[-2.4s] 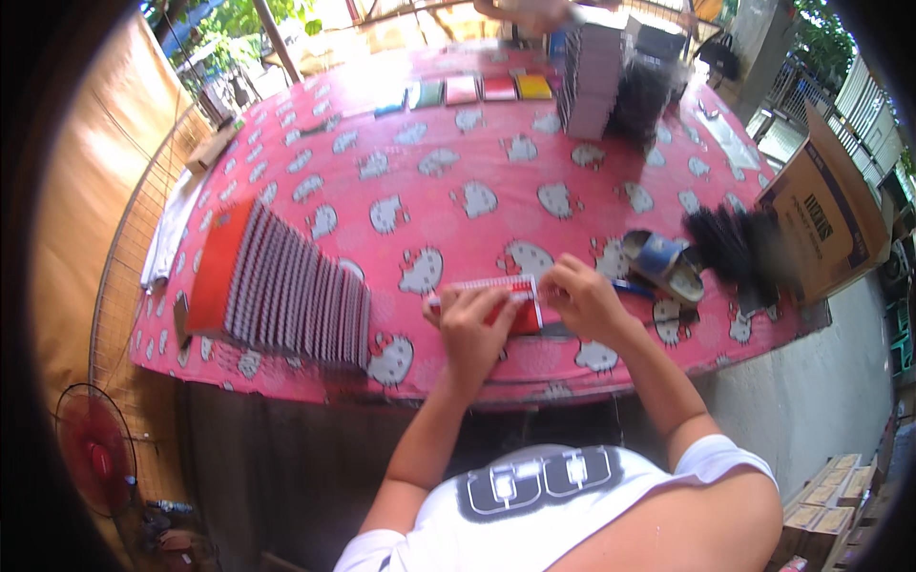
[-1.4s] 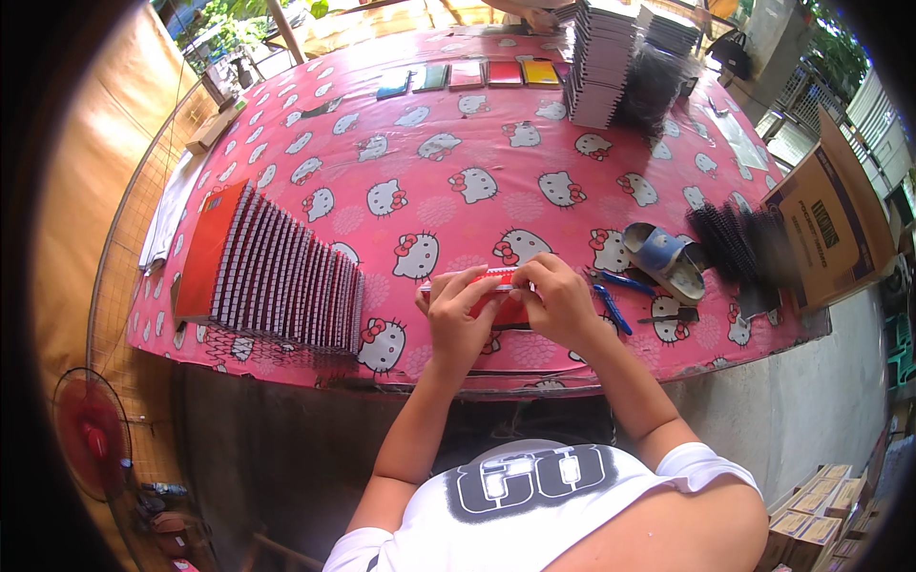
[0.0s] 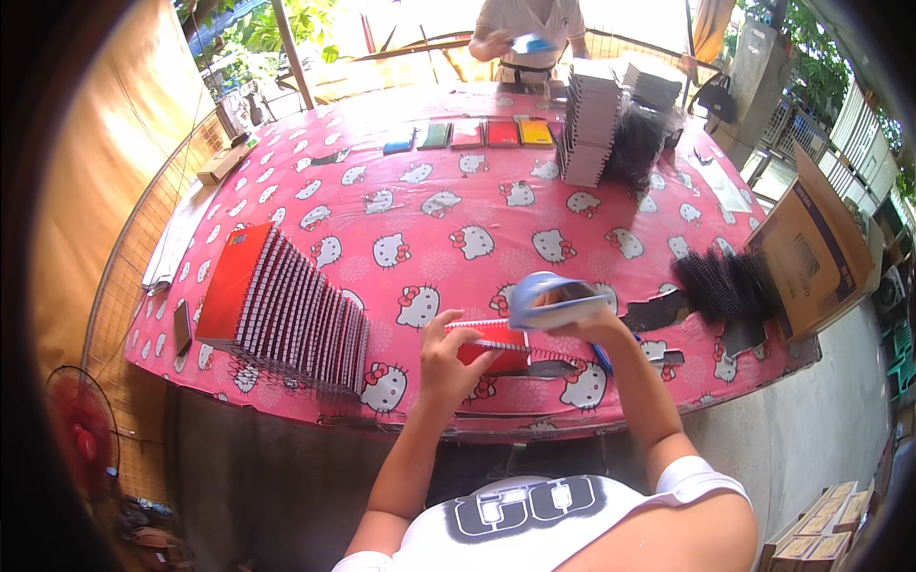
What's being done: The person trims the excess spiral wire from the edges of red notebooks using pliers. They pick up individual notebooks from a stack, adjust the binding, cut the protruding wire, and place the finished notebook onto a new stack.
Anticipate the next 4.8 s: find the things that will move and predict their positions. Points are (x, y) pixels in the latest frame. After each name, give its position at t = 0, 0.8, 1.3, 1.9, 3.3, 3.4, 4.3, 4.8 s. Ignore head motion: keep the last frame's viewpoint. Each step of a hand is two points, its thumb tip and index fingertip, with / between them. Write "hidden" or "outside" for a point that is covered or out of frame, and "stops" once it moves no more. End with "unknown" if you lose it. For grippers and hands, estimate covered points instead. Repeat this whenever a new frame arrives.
red spiral notebook: (487, 337) (488, 353) (492, 350) (478, 319) (236, 264) (232, 275) (225, 282) (225, 282)
red spiral notebook: (502, 362) (502, 362) (502, 362) (502, 362) (502, 362) (502, 362) (486, 342) (482, 341)
slide sandal with blue strap: (555, 302) (487, 299) (551, 274) stops
blue-handled cutting pliers: (601, 355) (601, 355) (601, 355) (545, 356) (622, 346) stops
left hand: (497, 349)/(478, 335) (448, 342)/(444, 320) (454, 340)/(449, 322) (474, 339)/(464, 331) (181, 296)/(191, 286) (182, 299)/(194, 290) (464, 338)/(431, 297) (468, 349)/(454, 321)
right hand: (542, 334)/(532, 311) (514, 312)/(501, 292) (581, 299)/(590, 270) (555, 378)/(558, 342) (258, 207)/(263, 196) (258, 218)/(262, 211) (505, 350)/(503, 312) (485, 348)/(496, 329)

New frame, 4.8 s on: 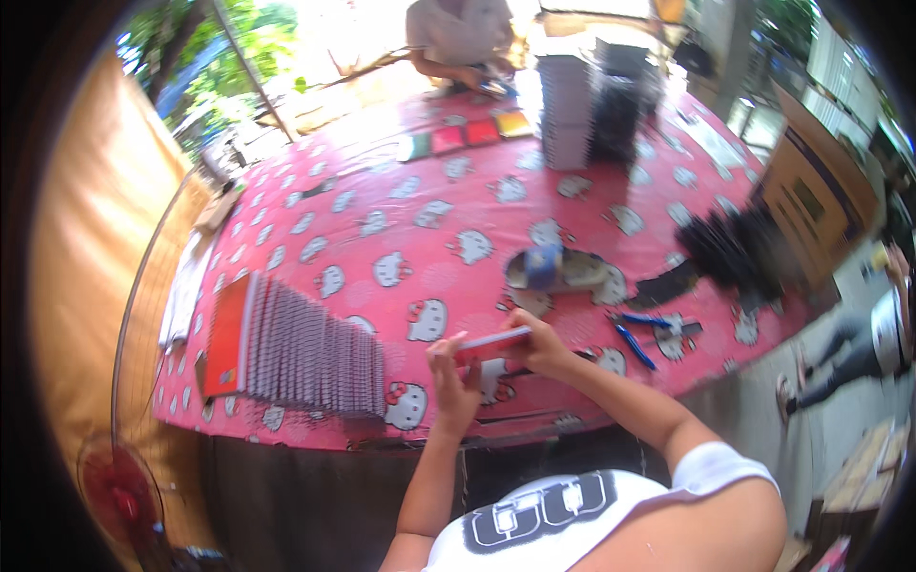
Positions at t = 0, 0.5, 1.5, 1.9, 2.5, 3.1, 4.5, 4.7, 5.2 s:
slide sandal with blue strap: (554, 269) (554, 269) (554, 269) (554, 269) (554, 269) (554, 269) (553, 293) (534, 296) (485, 297)
black spiral binding coil: hidden (688, 231) (556, 325) (554, 331) (516, 343) hidden (540, 335) (541, 336) (512, 337)
left hand: (479, 357)/(460, 333) (501, 343)/(495, 335) (515, 347)/(508, 341) (511, 347)/(505, 339) (503, 351)/(500, 337) (503, 353)/(502, 340) (488, 348)/(469, 335) (481, 349)/(464, 335) (459, 354)/(448, 332)
right hand: (497, 352)/(504, 332) (684, 239)/(692, 236) (553, 329)/(549, 320) (544, 339)/(541, 333) (514, 348)/(520, 332) (520, 334)/(523, 335) (543, 313)/(528, 287) (534, 310)/(518, 286) (535, 290)/(524, 271)

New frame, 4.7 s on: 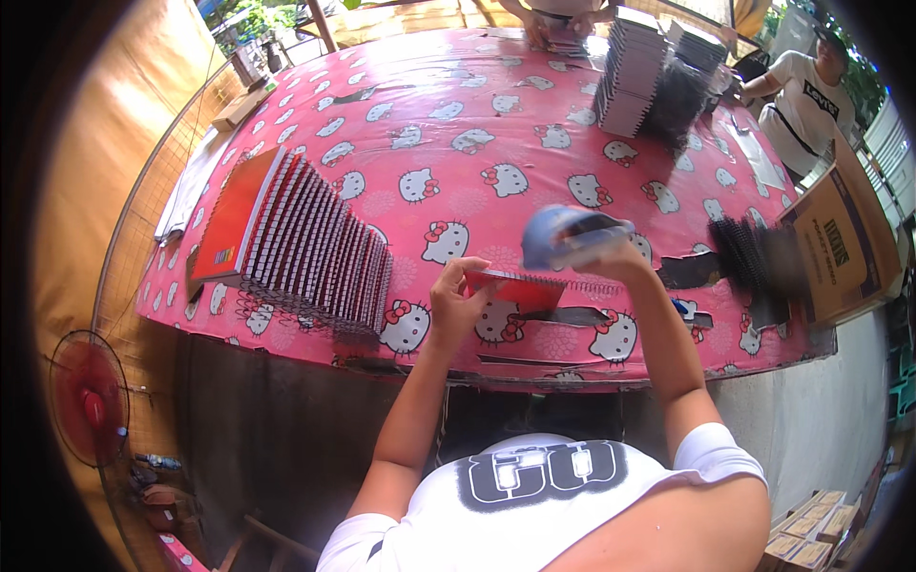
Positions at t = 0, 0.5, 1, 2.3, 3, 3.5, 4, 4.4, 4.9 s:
red spiral notebook: (515, 290) (516, 287) (486, 230) (239, 166) (238, 209) stops
slide sandal with blue strap: (574, 237) (522, 226) (634, 236) stops
blue-handled cutting pliers: (683, 310) (683, 310) (653, 297) hidden (551, 295) (310, 281) (249, 275) (261, 268) (257, 274)
black spiral binding coil: (563, 283) (534, 276) (515, 223) (319, 202) (257, 211) stops
left hand: (499, 281)/(485, 263) (475, 281)/(470, 255) (511, 279)/(503, 274) (187, 306)/(167, 275) (231, 327)/(188, 314) (261, 289)/(233, 288) (262, 285)/(246, 291) (257, 284)/(245, 294) (261, 282)/(236, 297)
right hand: (564, 254)/(554, 226) (567, 236)/(561, 214) (645, 325)/(666, 289) (306, 152)/(308, 102) (565, 313)/(570, 264) (390, 273)/(390, 228) (302, 277)/(301, 218) (321, 273)/(349, 208) (313, 277)/(346, 216)

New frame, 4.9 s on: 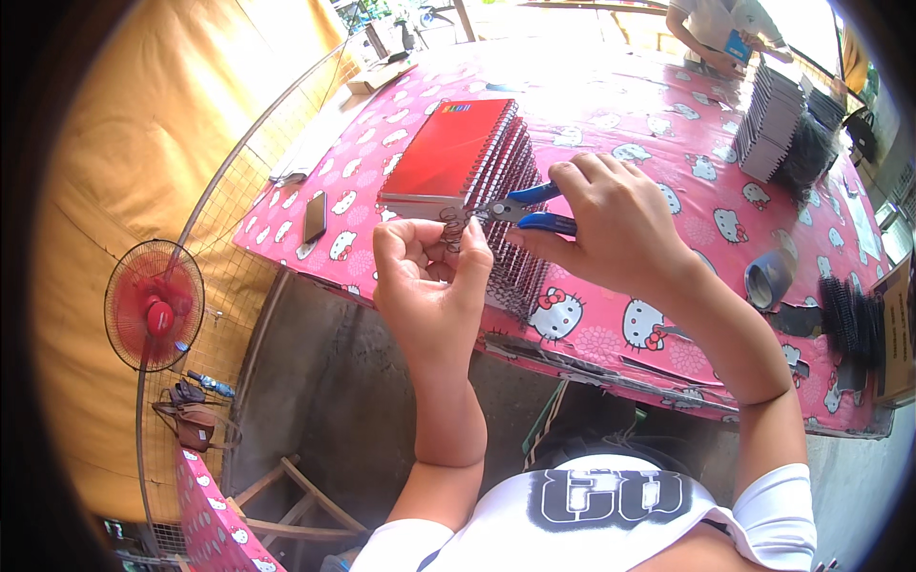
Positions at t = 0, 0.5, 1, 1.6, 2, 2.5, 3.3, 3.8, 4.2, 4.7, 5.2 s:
blue-handled cutting pliers: (524, 209) (549, 218) (547, 233) (537, 236) (545, 247) (533, 240) (551, 252) (547, 258) (552, 263) (539, 271) (537, 279)
bunch of black wire offcuts: (452, 230) (434, 243) (437, 248) (444, 251) (439, 261) (450, 260) (446, 272) (459, 277) (448, 284) (466, 287) (466, 290)
left hand: (472, 227)/(438, 233) (462, 227)/(427, 228) (460, 234)/(421, 228) (468, 245)/(426, 231) (471, 255)/(428, 235) (481, 254)/(446, 232) (482, 256)/(452, 246) (493, 263)/(461, 251) (483, 266)/(456, 258) (494, 275)/(468, 261) (495, 277)/(469, 267)
right hand: (521, 238)/(565, 190) (538, 241)/(581, 198) (535, 256)/(581, 219) (527, 249)/(576, 222) (539, 271)/(581, 238) (526, 262)/(572, 223) (540, 269)/(585, 239) (547, 280)/(576, 237) (541, 274)/(581, 248) (539, 286)/(578, 262) (534, 296)/(570, 274)

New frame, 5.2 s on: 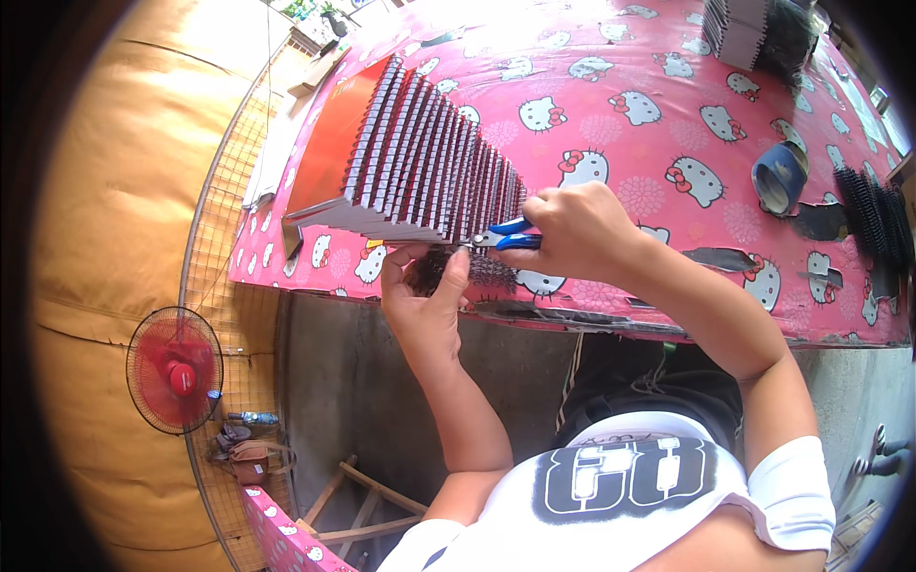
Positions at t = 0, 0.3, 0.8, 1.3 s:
blue-handled cutting pliers: (505, 236) (518, 239) (518, 241) (526, 240)
left hand: (454, 249)/(426, 245) (452, 257)/(430, 254) (466, 263)/(438, 261) (467, 264)/(438, 258)

